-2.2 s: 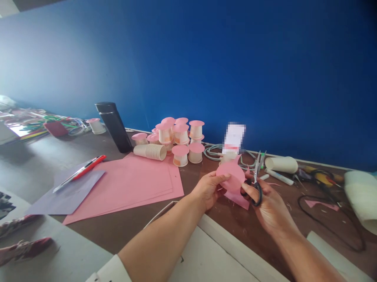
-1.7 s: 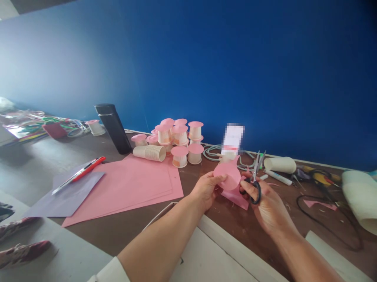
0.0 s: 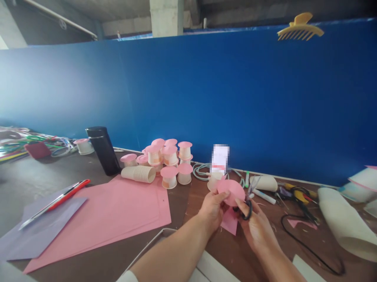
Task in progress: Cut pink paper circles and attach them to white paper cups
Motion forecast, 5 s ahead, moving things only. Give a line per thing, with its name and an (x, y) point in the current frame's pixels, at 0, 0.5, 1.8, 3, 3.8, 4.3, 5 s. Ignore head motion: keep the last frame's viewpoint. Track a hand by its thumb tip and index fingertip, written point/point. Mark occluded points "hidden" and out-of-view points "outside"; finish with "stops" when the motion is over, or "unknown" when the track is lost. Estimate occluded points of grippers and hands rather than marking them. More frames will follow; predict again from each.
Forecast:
pink paper circle: (232, 192) (226, 196) (214, 187) stops
black-handled scissors: (247, 200) (248, 200) (233, 204) stops
left hand: (232, 192)/(229, 188) (235, 194)/(235, 192) (222, 185)/(221, 182) stops
right hand: (237, 198)/(237, 192) (236, 199)/(237, 188) (229, 206)/(224, 198) (225, 212)/(224, 199) (226, 212)/(223, 203) stops

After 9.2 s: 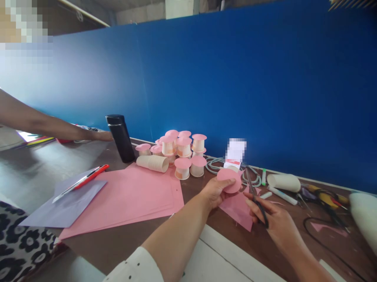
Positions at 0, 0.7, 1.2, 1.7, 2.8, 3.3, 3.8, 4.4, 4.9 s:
pink paper circle: (229, 180) (241, 191) (248, 207) (246, 196) (232, 181) stops
black-handled scissors: (254, 198) (269, 195) (266, 198) (267, 200) (254, 200) (250, 202) stops
left hand: (237, 179)/(236, 176) (247, 194)/(244, 190) (252, 214)/(248, 210) (248, 195)/(246, 193) (240, 181)/(235, 181) (239, 181)/(237, 181) (238, 180)/(236, 180) stops
right hand: (247, 202)/(243, 194) (257, 197)/(259, 184) (253, 198)/(254, 188) (253, 199)/(256, 187) (248, 199)/(241, 195) (245, 203)/(238, 196) (242, 202)/(238, 195) stops

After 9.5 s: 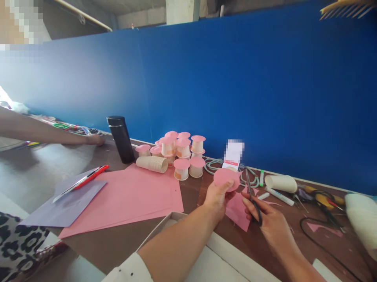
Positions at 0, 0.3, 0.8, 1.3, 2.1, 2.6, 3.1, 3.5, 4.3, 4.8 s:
left hand: (233, 179)/(228, 176) (235, 180)/(229, 177) (236, 179)/(231, 179) (239, 181)/(235, 182) stops

